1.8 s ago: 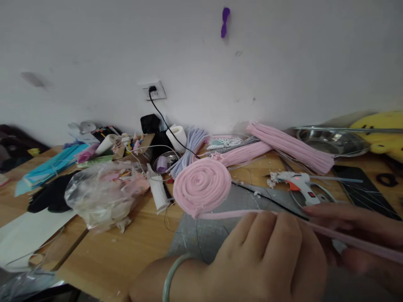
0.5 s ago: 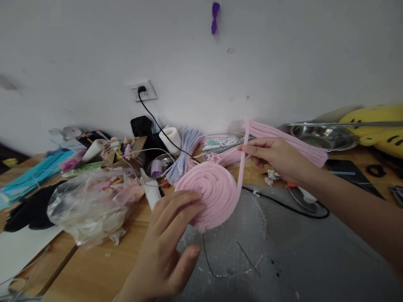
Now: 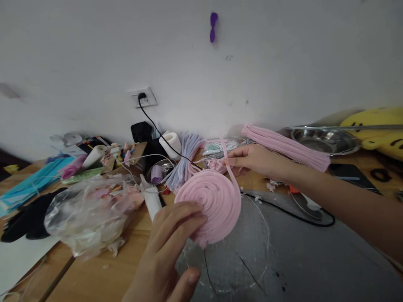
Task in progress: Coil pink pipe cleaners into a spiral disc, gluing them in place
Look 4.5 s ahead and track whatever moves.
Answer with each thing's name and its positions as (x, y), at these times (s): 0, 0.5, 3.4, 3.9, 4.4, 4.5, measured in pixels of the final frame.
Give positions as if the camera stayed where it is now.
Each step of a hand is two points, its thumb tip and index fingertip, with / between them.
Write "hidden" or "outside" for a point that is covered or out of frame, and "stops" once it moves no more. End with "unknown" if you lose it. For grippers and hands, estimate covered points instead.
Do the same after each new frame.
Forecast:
pink pipe cleaner spiral disc on wire frame: (208, 205) (209, 204) (203, 224) (232, 215) stops
left hand: (199, 272)/(205, 222) (183, 253)/(200, 217) (203, 158)/(202, 154) (241, 255)/(259, 212) (250, 270)/(267, 215) (250, 289)/(268, 218)
right hand: (220, 164)/(223, 168) (214, 167)/(214, 171) (243, 164)/(254, 179) (272, 175)/(276, 192) (265, 181)/(272, 198) (260, 181)/(267, 196)

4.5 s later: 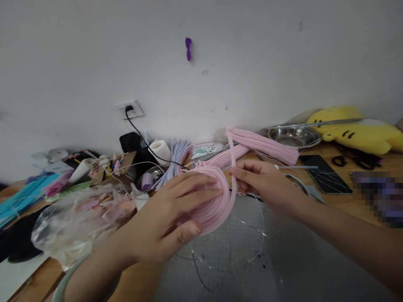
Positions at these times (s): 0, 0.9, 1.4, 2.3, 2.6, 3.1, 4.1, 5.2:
pink pipe cleaner spiral disc on wire frame: (204, 197) (208, 197) (210, 195) (208, 202) (207, 204) (194, 179) (208, 184) (212, 181)
left hand: (207, 236)/(229, 194) (218, 249)/(232, 195) (222, 242)/(236, 190) (219, 259)/(234, 200) (209, 269)/(230, 204) (178, 232)/(204, 190) (224, 227)/(229, 195) (227, 219)/(232, 206)
right hand: (227, 169)/(235, 181) (236, 162)/(244, 177) (226, 166)/(232, 175) (219, 172)/(222, 175) (216, 172)/(232, 179) (217, 177)/(238, 195) (226, 190)/(236, 206) (275, 192)/(279, 196)

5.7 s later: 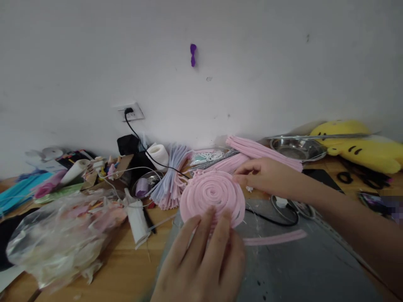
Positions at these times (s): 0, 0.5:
right hand: (237, 177)/(239, 185) (227, 183)/(234, 188)

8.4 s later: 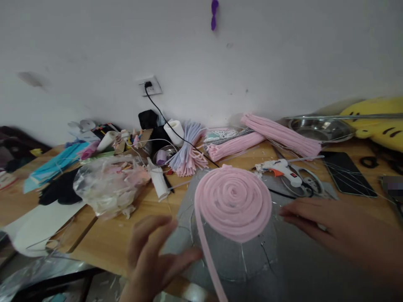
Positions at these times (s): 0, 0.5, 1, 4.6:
pink pipe cleaner spiral disc on wire frame: (233, 200) (233, 200) (233, 200) (213, 166)
white hot glue gun: (283, 169) (281, 168) (281, 168) (322, 183)
left hand: (183, 249)/(177, 233) (183, 228)/(184, 234) (194, 220)/(201, 219) (190, 217)/(201, 238)
right hand: (289, 215)/(282, 222) (250, 160)/(241, 157) (284, 173)/(297, 184) (294, 191)/(306, 204)

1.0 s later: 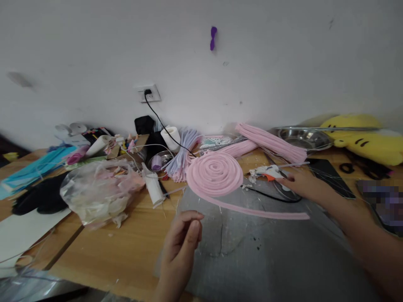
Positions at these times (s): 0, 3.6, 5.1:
white hot glue gun: (273, 173) (309, 183) (299, 190)
left hand: (195, 222)/(201, 221) (192, 217)/(201, 240) (192, 221)/(200, 241)
right hand: (276, 177)/(288, 188) (286, 191)/(297, 203) (279, 201)/(295, 208)

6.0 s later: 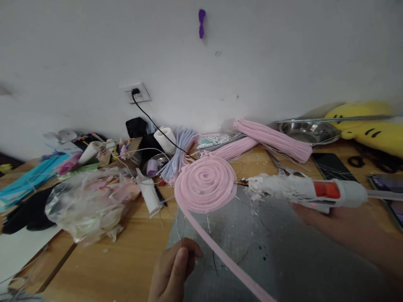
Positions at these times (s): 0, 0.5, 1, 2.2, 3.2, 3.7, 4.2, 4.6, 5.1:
white hot glue gun: (305, 190) (290, 181) (282, 175) stops
left hand: (186, 247)/(200, 262) (120, 254)/(141, 228) (207, 218)/(218, 200) (225, 223)/(224, 199) (224, 234)/(225, 208) (225, 235)/(222, 207) (224, 227)/(229, 208) (221, 226)/(229, 208) (221, 224)/(231, 206)
right hand: (293, 202)/(301, 214) (282, 184)/(299, 203) (268, 194)/(268, 197) (241, 194)/(236, 195) (245, 195)/(234, 196) (246, 198)/(239, 196) (245, 201)/(238, 198) (245, 200)/(235, 199) (243, 195)/(238, 196)

